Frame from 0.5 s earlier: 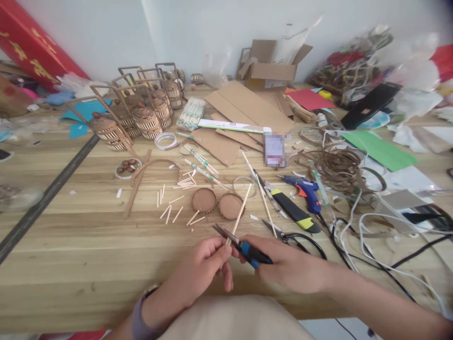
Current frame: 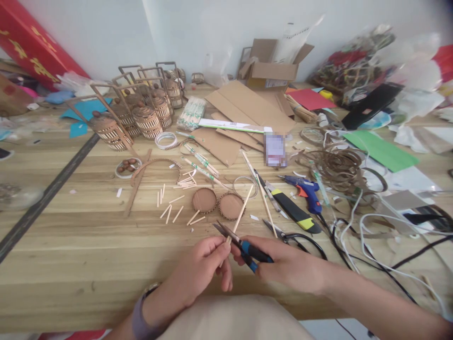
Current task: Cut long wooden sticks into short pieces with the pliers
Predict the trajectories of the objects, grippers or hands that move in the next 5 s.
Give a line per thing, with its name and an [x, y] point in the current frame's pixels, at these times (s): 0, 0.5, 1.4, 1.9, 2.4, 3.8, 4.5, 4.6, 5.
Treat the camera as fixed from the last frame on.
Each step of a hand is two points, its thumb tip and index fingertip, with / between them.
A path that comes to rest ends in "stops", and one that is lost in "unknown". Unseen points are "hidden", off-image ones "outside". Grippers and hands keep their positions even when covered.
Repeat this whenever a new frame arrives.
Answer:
blue-handled pliers: [245, 248] [244, 248] [242, 227] [239, 225] [237, 223] [238, 236] [230, 237] [235, 236] [261, 249]
long wooden stick: [239, 219] [240, 221] [261, 209] [257, 210] [257, 210] [238, 228] [221, 211] [220, 208] [221, 215]
bunch of short wooden stick pieces: [227, 242] [228, 243] hidden hidden hidden hidden hidden hidden [214, 228]
left hand: [237, 238]/[238, 260] [236, 239]/[239, 259] [219, 238]/[223, 248] [211, 231]/[219, 237] unknown
right hand: [265, 276]/[241, 263] [259, 273]/[242, 263] [239, 225]/[237, 223] [232, 222]/[236, 223] [231, 222]/[236, 222] [232, 238]/[224, 232] [223, 242]/[220, 222] [226, 242]/[226, 224] [255, 263]/[248, 261]

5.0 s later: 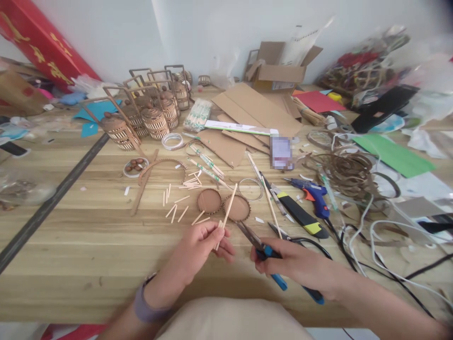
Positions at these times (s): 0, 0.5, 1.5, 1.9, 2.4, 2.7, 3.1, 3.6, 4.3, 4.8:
blue-handled pliers: [267, 252] [253, 249] [250, 248] [249, 248] [249, 247] [248, 246] [263, 234] [264, 236] [245, 225] [261, 236]
long wooden stick: [226, 216] [244, 228] [246, 229] [243, 229] [243, 228] [243, 227] [234, 215] [237, 219] [234, 229] [244, 246]
bunch of short wooden stick pieces: [219, 229] [233, 243] [234, 242] [233, 241] [233, 239] [233, 240] hidden hidden hidden [224, 229]
left hand: [230, 225]/[229, 238] [246, 240]/[243, 257] [248, 239]/[242, 257] [246, 238]/[239, 254] [241, 238]/[239, 256] [240, 236]/[236, 255] [222, 228]/[219, 244] [218, 229]/[219, 242] [224, 234]/[228, 244] [232, 228]/[226, 244]

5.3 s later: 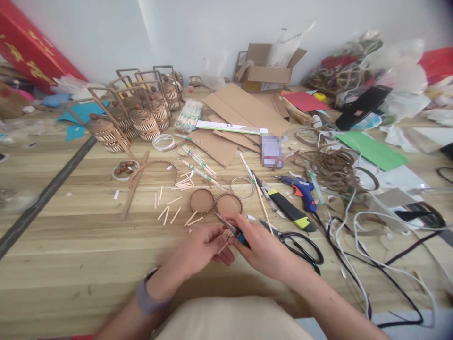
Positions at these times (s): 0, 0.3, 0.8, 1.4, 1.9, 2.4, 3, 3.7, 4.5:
blue-handled pliers: [239, 235] [241, 238] [232, 235] [240, 242] [236, 250] [250, 247] [246, 246] [243, 247] [242, 247]
long wooden stick: [228, 244] [227, 241] [225, 215] [220, 209] [222, 212] [229, 229] [233, 234] stops
bunch of short wooden stick pieces: [222, 237] [222, 245] [220, 234] [217, 221] [218, 226] [222, 238] [225, 241] [224, 239] [224, 238]
left hand: [237, 233]/[232, 247] [236, 241]/[231, 255] [231, 229]/[225, 232] [224, 216]/[225, 226] [225, 218]/[229, 230] [231, 232]/[234, 250] [236, 237]/[239, 264] [232, 236]/[230, 262] [230, 234]/[222, 262]
right hand: [231, 236]/[221, 221] [231, 239]/[219, 223] [222, 241]/[221, 212] [226, 242]/[223, 240] [237, 273]/[228, 257] [260, 273]/[246, 264] [258, 273]/[241, 265] [251, 268]/[242, 262] [251, 271]/[241, 264]

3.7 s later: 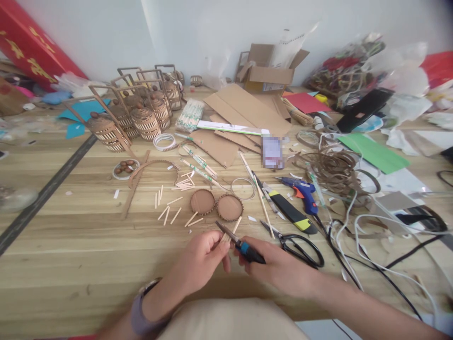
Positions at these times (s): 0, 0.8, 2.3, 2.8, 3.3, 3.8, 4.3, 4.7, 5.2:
blue-handled pliers: [243, 248] [243, 248] [234, 228] [235, 235] [242, 235] [247, 228] [267, 208] [255, 211] [244, 218]
long wooden stick: [265, 207] [265, 207] [265, 207] [265, 207] [265, 207] [265, 207] [255, 184] [240, 196] [231, 204]
bunch of short wooden stick pieces: [225, 241] [225, 239] hidden [219, 245] [219, 237] [200, 227] [184, 212] [187, 216] [187, 216]
right hand: [251, 269]/[242, 264] [251, 273]/[241, 266] [236, 229]/[233, 230] [228, 240]/[226, 239] [226, 243]/[227, 226] [238, 232]/[239, 224] [267, 212]/[266, 208] [239, 215]/[245, 209] [227, 220]/[233, 214]

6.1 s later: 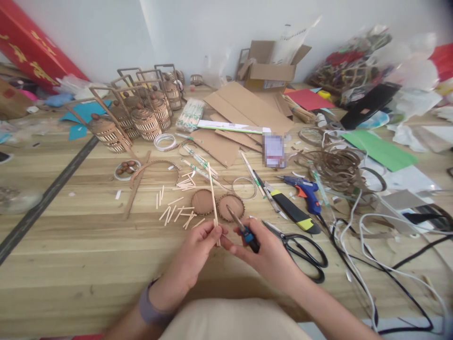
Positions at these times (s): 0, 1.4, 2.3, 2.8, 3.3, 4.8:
blue-handled pliers: [248, 235] [249, 252] [248, 252] [246, 250] [246, 250] [240, 232]
long wooden stick: [214, 203] [241, 227] [241, 225] [240, 223] [242, 223] [255, 222]
left hand: [226, 224]/[228, 235] [244, 247]/[247, 261] [245, 248]/[238, 267] [238, 239]/[238, 258] [237, 242]/[236, 263] [214, 240]/[222, 247]
right hand: [232, 244]/[235, 234] [248, 269]/[249, 269] [239, 263]/[246, 266] [245, 267]/[243, 262] [240, 263]/[245, 263] [233, 227]/[237, 234]

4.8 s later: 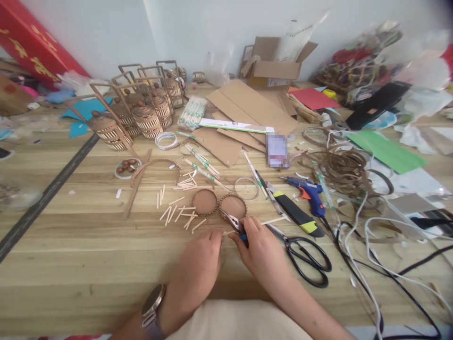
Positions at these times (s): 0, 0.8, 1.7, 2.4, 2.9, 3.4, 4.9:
blue-handled pliers: [242, 233] [248, 245] [244, 247] [236, 239] [245, 253] [242, 244] [251, 253]
long wooden stick: [259, 225] [255, 229] [243, 238] [219, 210] [227, 212] [216, 204] [241, 230]
left hand: [215, 241]/[223, 248] [237, 234]/[234, 252] [240, 247]/[236, 262] [229, 224]/[226, 231] [235, 232]/[233, 243] [226, 220]/[225, 232] [242, 244]/[244, 264]
right hand: [235, 229]/[239, 235] [242, 248]/[232, 241] [236, 249]/[223, 234] [229, 240]/[227, 220] [227, 249]/[229, 251] [235, 260]/[230, 248] [255, 275]/[244, 272]

